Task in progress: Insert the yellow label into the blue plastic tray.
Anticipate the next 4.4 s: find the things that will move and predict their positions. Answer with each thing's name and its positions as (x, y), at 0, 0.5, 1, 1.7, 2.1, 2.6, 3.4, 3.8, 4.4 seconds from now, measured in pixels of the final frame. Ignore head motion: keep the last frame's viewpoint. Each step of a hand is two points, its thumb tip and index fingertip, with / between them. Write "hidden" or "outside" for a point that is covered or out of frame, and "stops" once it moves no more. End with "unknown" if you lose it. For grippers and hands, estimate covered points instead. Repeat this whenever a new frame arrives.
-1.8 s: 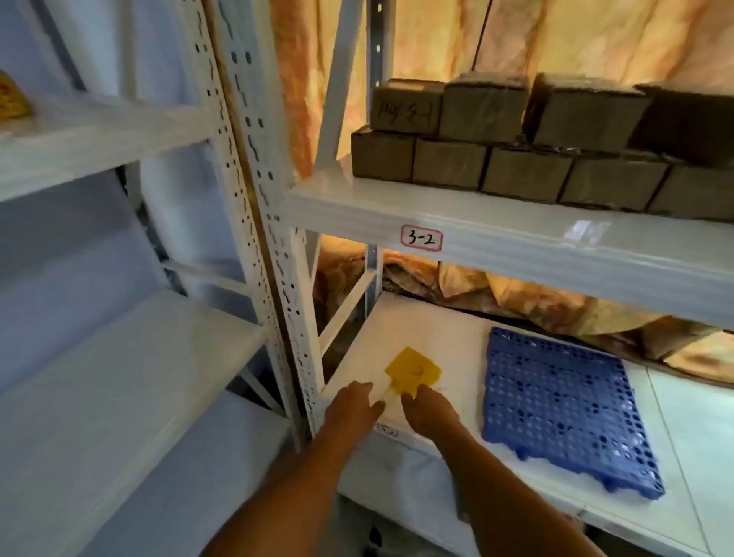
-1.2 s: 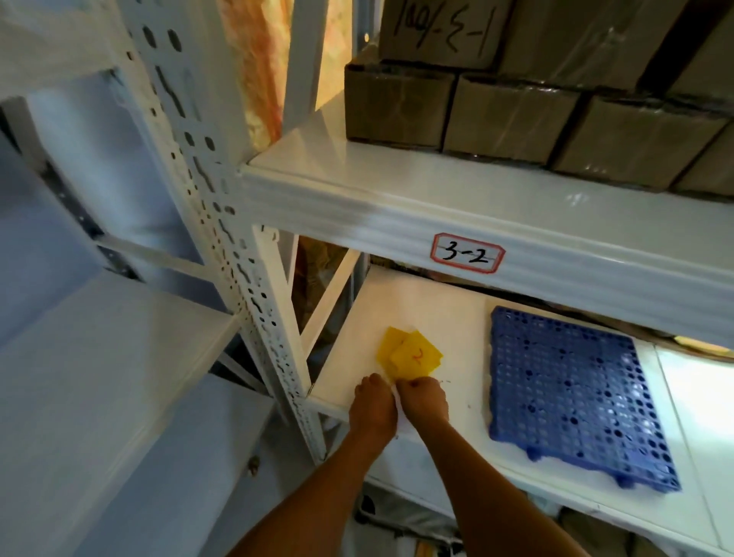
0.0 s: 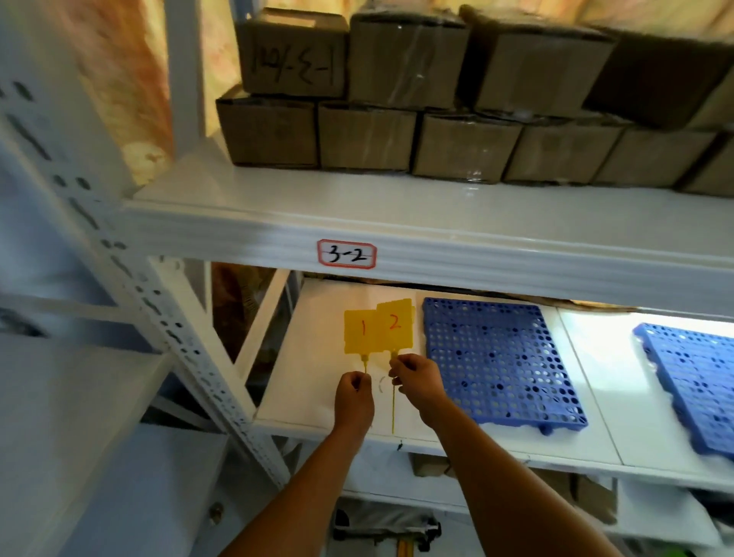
yellow label tag marked 1: (362, 331) (494, 354) outside (705, 374) (691, 389) (719, 397) (548, 408) (467, 385) (478, 394)
yellow label tag marked 2: (395, 325) (532, 354) outside outside (723, 427) outside outside stops
left hand: (364, 376)/(369, 381) (491, 402)/(499, 410) outside (726, 423)/(717, 415) (733, 442)/(728, 432) outside (577, 453)/(586, 444) (440, 422)/(442, 410) (439, 384)/(440, 383)
right hand: (394, 362)/(388, 368) (548, 396)/(543, 410) outside outside outside outside (597, 422)/(617, 435) (513, 378)/(508, 386) (525, 393)/(526, 392)

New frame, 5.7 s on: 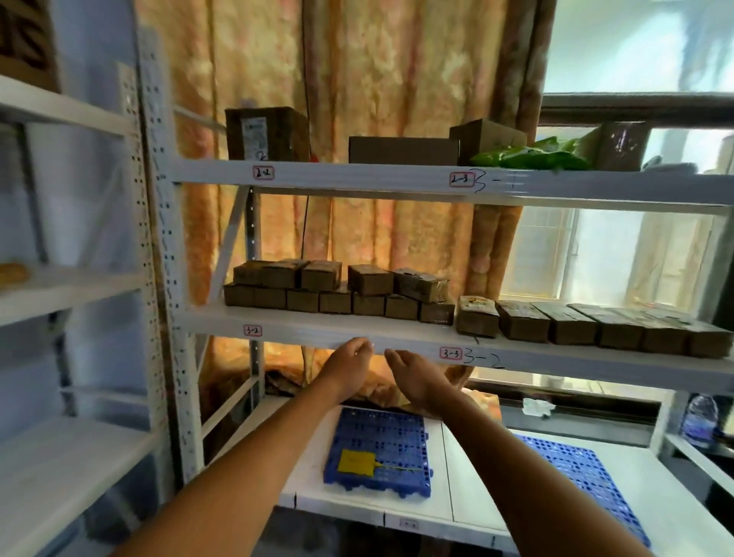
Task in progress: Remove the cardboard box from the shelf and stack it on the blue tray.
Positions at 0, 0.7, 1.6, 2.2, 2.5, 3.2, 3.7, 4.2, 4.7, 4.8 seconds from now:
small cardboard box with yellow and red sticker: (249, 273) (246, 269) (241, 256) (236, 256) (230, 260) (279, 451) (334, 421) (342, 413) stops
small cardboard box with white 4-4 label and orange mark: (282, 273) (273, 272) (281, 256) (268, 255) (269, 258) (326, 457) (358, 432) (360, 410) stops
left hand: (370, 341)/(369, 339) (243, 278)/(239, 263) (246, 272)/(235, 269) (237, 276)/(223, 257) (235, 280)/(210, 250) (299, 476)/(264, 436) (341, 434)/(331, 418) (347, 410)/(332, 410) (341, 404)/(338, 408) (338, 403)/(334, 407)
right hand: (386, 350)/(386, 358) (263, 281)/(273, 249) (278, 284)/(276, 261) (271, 265)/(269, 264) (263, 266)/(280, 247) (315, 467)/(344, 448) (357, 435)/(370, 431) (355, 415)/(356, 407) (362, 407)/(368, 408) (367, 403)/(376, 409)

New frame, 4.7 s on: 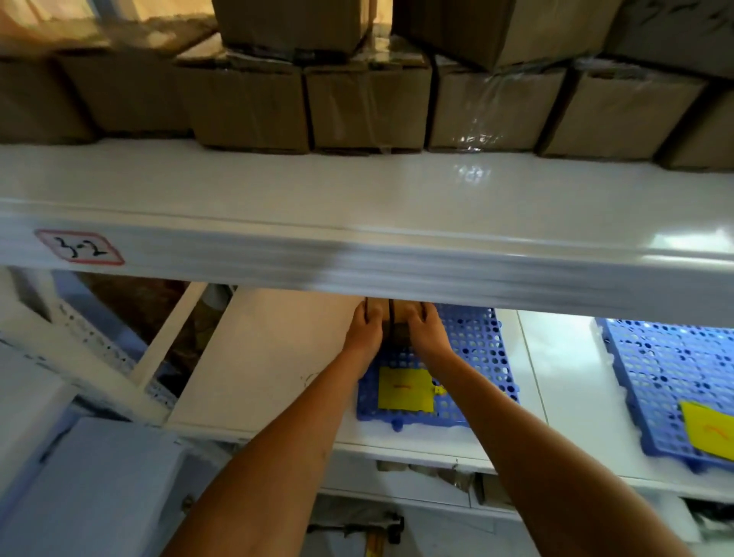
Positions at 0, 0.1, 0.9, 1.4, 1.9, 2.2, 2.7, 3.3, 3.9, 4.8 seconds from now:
small cardboard box with white 2-3 label: (40, 98) (40, 98) (40, 98) outside (71, 50) outside outside outside (342, 492) (351, 323)
small cardboard box with worn white label: (128, 90) (128, 90) (128, 90) (80, 37) (178, 55) (150, 68) (124, 57) hidden outside (447, 317)
left hand: (375, 303)/(367, 300) (370, 303)/(361, 301) (163, 343)/(237, 331) outside (8, 34)/outside outside outside unknown
right hand: (410, 307)/(416, 301) (421, 303)/(431, 302) (188, 394)/(214, 332) outside (55, 32)/(108, 22) (41, 56)/(109, 8) outside/(76, 16) unknown

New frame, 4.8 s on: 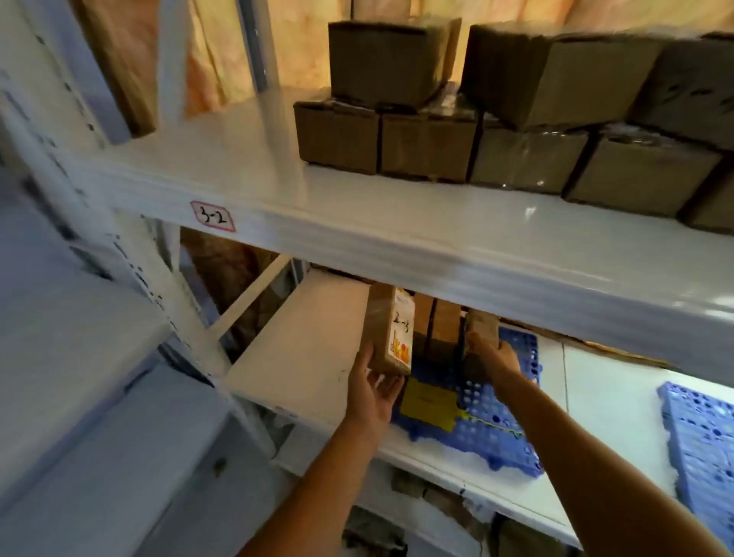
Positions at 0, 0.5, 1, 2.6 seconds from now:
small cardboard box with white 2-3 label: (390, 330) (474, 326) (468, 340) (468, 340)
small cardboard box with worn white label: (481, 343) (518, 343) (500, 346) outside
left hand: (373, 347)/(382, 348) (495, 336)/(484, 324) (414, 318)/(397, 310) (74, 215)/(158, 209)
right hand: (472, 332)/(476, 347) (500, 321)/(495, 320) (505, 339)/(498, 345) (270, 273)/(357, 242)

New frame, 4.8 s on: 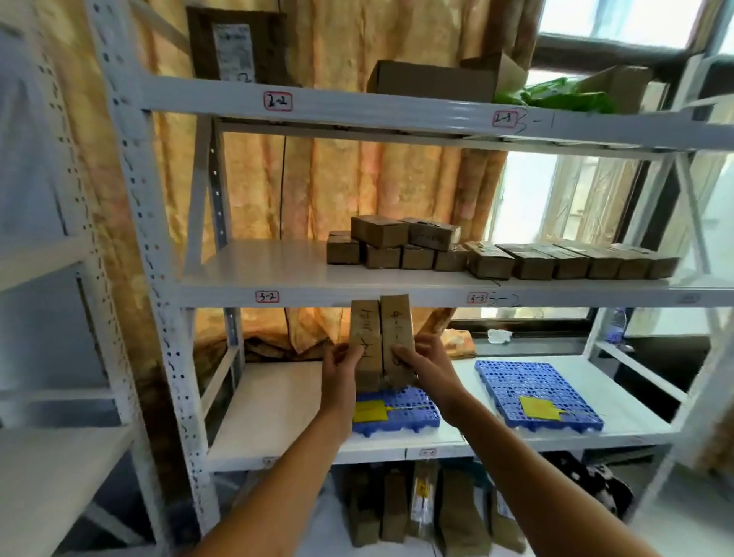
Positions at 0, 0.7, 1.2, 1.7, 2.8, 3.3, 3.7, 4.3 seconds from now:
small cardboard box with handwritten 1-4 code: (366, 343) (365, 369) (366, 349) (375, 355) (365, 381) stops
small cardboard box with handwritten 4 code: (397, 340) (437, 392) (425, 363) (411, 363) stops
left hand: (362, 346)/(357, 341) (355, 370)/(359, 371) (355, 338)/(358, 341) (360, 348)/(365, 354) (342, 384)/(343, 383) (339, 374)/(346, 377) (363, 337)/(370, 342) (389, 270)/(377, 265)
right hand: (394, 345)/(409, 338) (435, 389)/(439, 397) (430, 358)/(426, 371) (423, 346)/(426, 345) (383, 391)/(381, 372) (388, 366)/(384, 369) (418, 343)/(414, 344) (420, 274)/(426, 263)

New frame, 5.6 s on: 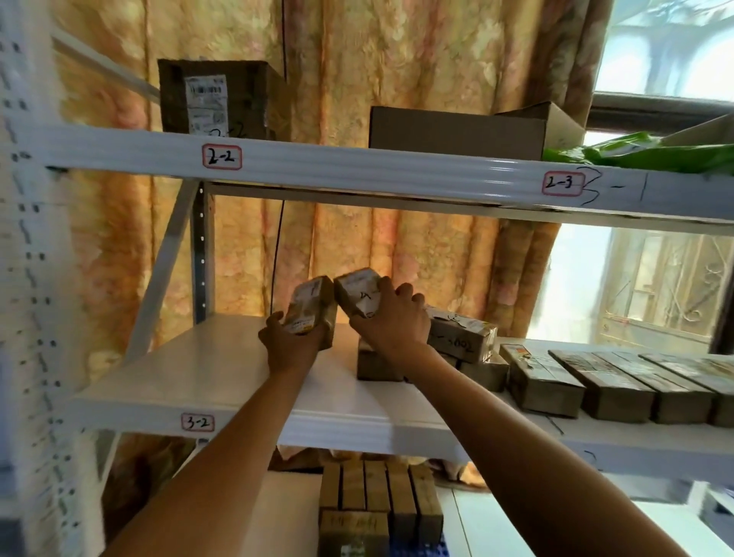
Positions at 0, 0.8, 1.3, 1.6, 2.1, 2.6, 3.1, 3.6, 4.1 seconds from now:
small cardboard box with white 4-2 label: (310, 311) (322, 313) (310, 364) (315, 453) outside (337, 504) (341, 502) stops
small cardboard box with white 4-4 label: (360, 294) (373, 303) (378, 362) (401, 451) outside (379, 522) (372, 502) (375, 494) (378, 502)
left hand: (327, 320)/(284, 313) (325, 325)/(300, 304) (307, 379)/(288, 352) (314, 474)/(288, 430) outside (328, 509)/(320, 505) (327, 477)/(314, 477) (323, 480)/(309, 479) (328, 497)/(327, 485)
right hand: (349, 312)/(382, 285) (359, 320)/(392, 307) (357, 389)/(403, 365) (386, 493)/(429, 457) outside (390, 530)/(400, 528) (391, 490)/(388, 495) (401, 486)/(397, 502) (405, 504)/(412, 500)

